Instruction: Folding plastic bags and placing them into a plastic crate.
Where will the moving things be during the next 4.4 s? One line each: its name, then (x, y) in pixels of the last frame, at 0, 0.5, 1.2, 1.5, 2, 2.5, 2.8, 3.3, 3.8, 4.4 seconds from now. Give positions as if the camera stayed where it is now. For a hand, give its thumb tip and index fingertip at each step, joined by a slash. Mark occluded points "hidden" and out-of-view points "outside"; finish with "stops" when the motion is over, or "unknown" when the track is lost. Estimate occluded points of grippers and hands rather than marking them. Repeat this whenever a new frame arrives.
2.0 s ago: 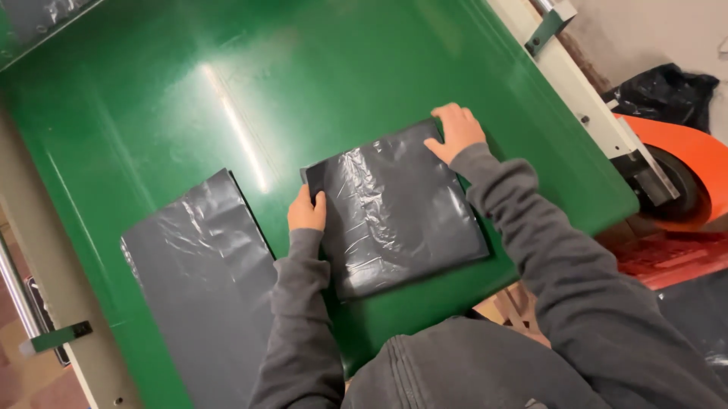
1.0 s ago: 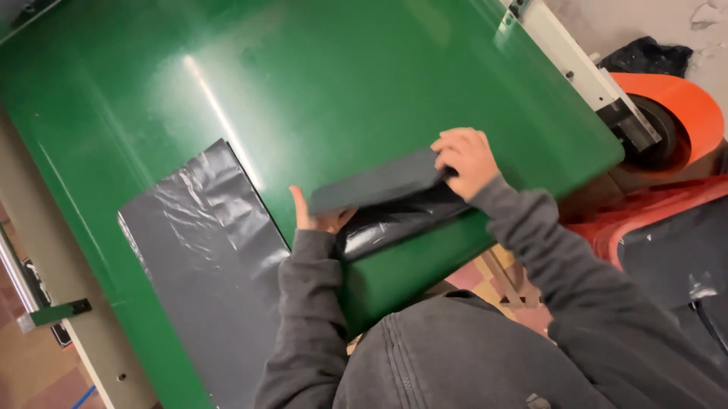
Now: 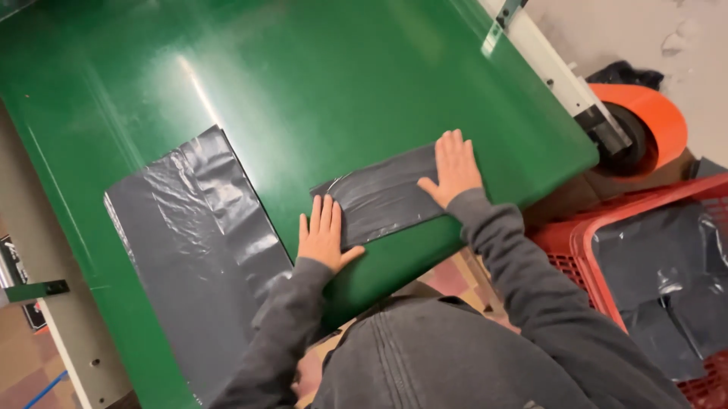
dark gray plastic bag: (387, 198) (393, 223) (384, 207) (389, 207) (417, 214) stops
dark gray plastic bag: (199, 259) (199, 259) (199, 259) (199, 259) (199, 259) (231, 286) (233, 287) (246, 265) (240, 272) (238, 273)
left hand: (365, 249)/(338, 204) (368, 227)/(375, 234) (350, 215)/(344, 221) (329, 254)/(322, 248) outside outside (138, 392)/(163, 387) (186, 286)/(169, 282) (155, 286)/(194, 268) (211, 335)/(182, 320)
right hand: (415, 187)/(431, 145) (412, 261)/(393, 255) (355, 235)/(351, 220) (357, 244)/(343, 210) (362, 333)/(359, 325) (337, 345)/(337, 327) (308, 271)/(301, 281) (256, 208)/(253, 186) (241, 221)/(232, 214) (289, 268)/(270, 263)

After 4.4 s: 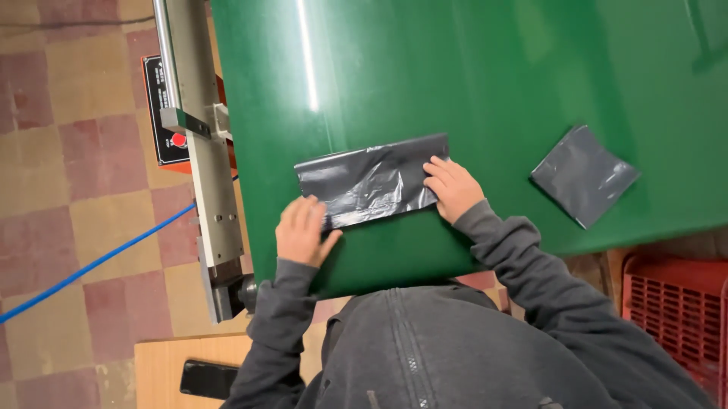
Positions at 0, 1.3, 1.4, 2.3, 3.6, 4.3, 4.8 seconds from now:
dark gray plastic bag: (373, 180) (443, 208) (520, 213) (575, 201) outside outside outside
left hand: (342, 228)/(322, 204) (436, 198)/(421, 194) (507, 213)/(495, 205) (565, 181)/(547, 168) outside outside (535, 372)/(525, 359)
right hand: (438, 193)/(424, 180) (459, 223)/(459, 217) (540, 229)/(548, 220) (605, 213)/(669, 185) outside outside (520, 342)/(464, 325)

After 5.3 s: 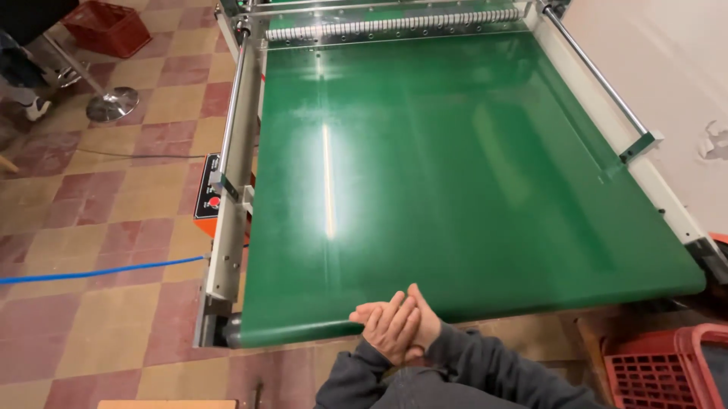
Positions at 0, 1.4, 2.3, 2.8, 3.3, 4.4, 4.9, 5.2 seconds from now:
dark gray plastic bag: hidden (515, 128) (540, 241) (508, 232) (508, 230) (551, 241) (553, 261) (554, 267)
left hand: (429, 348)/(419, 308) (480, 355)/(486, 338) (533, 323)/(548, 312) (461, 200)/(450, 204) (465, 207)/(451, 197) (496, 284)/(490, 280) (513, 239)/(502, 254) (525, 254)/(507, 254)
right hand: (421, 284)/(370, 306) (564, 321)/(546, 325) (583, 359)/(614, 345) (542, 220)/(552, 211) (520, 207)/(524, 193) (542, 284)/(539, 262) (557, 297)/(555, 295) (560, 300)/(556, 296)

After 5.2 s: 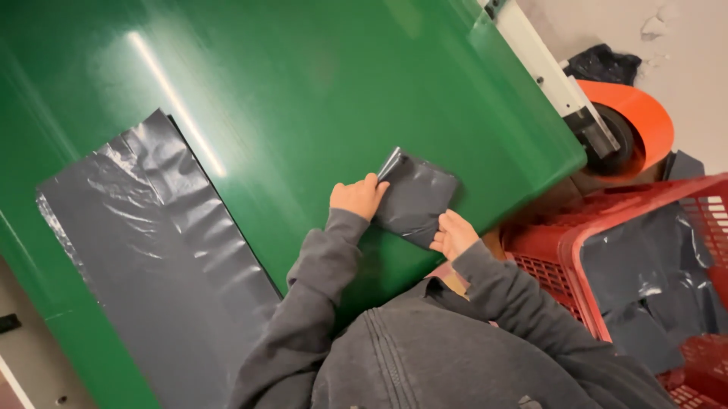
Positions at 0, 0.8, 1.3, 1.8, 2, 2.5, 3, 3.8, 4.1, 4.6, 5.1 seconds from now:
dark gray plastic bag: (414, 199) (380, 206) (392, 217) stops
dark gray plastic bag: (159, 261) (159, 261) (218, 266) (209, 270) (203, 268) (207, 228) (219, 223) (204, 247) (202, 245) (225, 284) (244, 253)
left hand: (386, 185)/(368, 190) (241, 309)/(227, 307) outside (230, 388)/(225, 388) (244, 393)/(229, 386) (148, 346)/(141, 339) (130, 238)/(123, 246) (82, 246)/(148, 229) (119, 266)/(103, 256) (220, 327)/(222, 323) (199, 259)/(184, 262)
right hand: (441, 215)/(438, 210) (360, 230)/(355, 186) (327, 327)/(288, 329) (308, 346)/(281, 325) (298, 348)/(286, 334) (283, 262)/(282, 251) (224, 160)/(218, 137) (212, 214)/(206, 209) (246, 242)/(230, 238) (240, 333)/(208, 342) (273, 248)/(279, 246)

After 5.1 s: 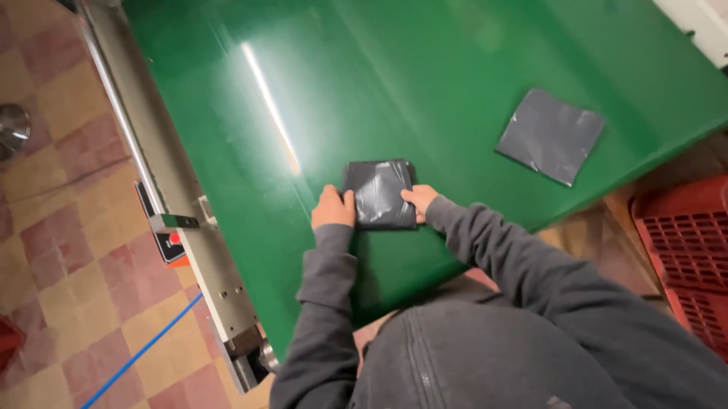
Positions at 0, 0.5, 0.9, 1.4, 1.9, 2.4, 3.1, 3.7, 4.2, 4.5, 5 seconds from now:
dark gray plastic bag: (380, 194) (455, 161) (550, 125) (554, 135) outside outside outside outside stops
left hand: (353, 194)/(339, 199) (428, 166)/(425, 166) (522, 106)/(507, 111) (538, 119)/(508, 114) outside outside outside outside (605, 328)/(583, 314) (512, 332)/(506, 331) (425, 352)/(419, 358)
right hand: (401, 191)/(404, 192) (463, 175)/(470, 157) (573, 139)/(584, 139) (579, 152)/(608, 123) outside outside outside outside (564, 308)/(525, 318) (491, 309)/(465, 326) (617, 196)/(620, 189)

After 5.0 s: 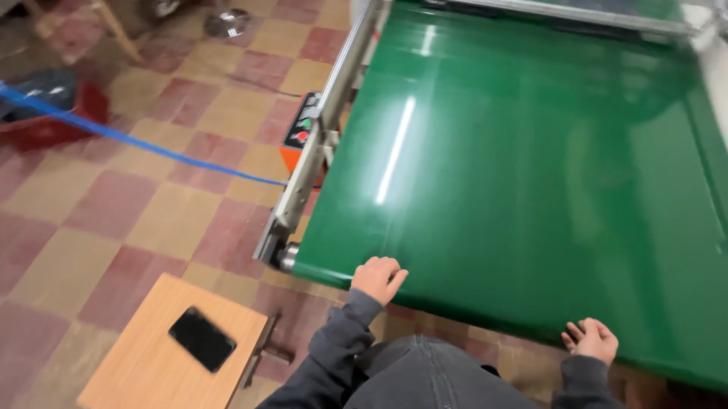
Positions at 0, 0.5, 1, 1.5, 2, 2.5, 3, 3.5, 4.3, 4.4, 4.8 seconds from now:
dark gray plastic bag: hidden (587, 58) (587, 58) (586, 236) (593, 240) (555, 232) (560, 232) (575, 253) (593, 250) (589, 259) (588, 274)
left hand: (402, 273)/(392, 276) (445, 291)/(439, 275) (469, 331)/(485, 304) (501, 321)/(534, 302) (557, 286)/(566, 281) (512, 197)/(498, 199) (554, 211)/(564, 213) (502, 221)/(507, 223) (536, 277)/(529, 276) (541, 294)/(536, 290) (554, 254)/(540, 257)
right hand: (588, 317)/(592, 318) (567, 334)/(571, 342) (558, 334)/(563, 339) (548, 356)/(560, 349) (611, 361)/(656, 339) (605, 214)/(620, 201) (587, 206)/(589, 195) (620, 291)/(619, 277) (541, 288)/(557, 253) (533, 301)/(542, 269) (579, 299)/(576, 296)

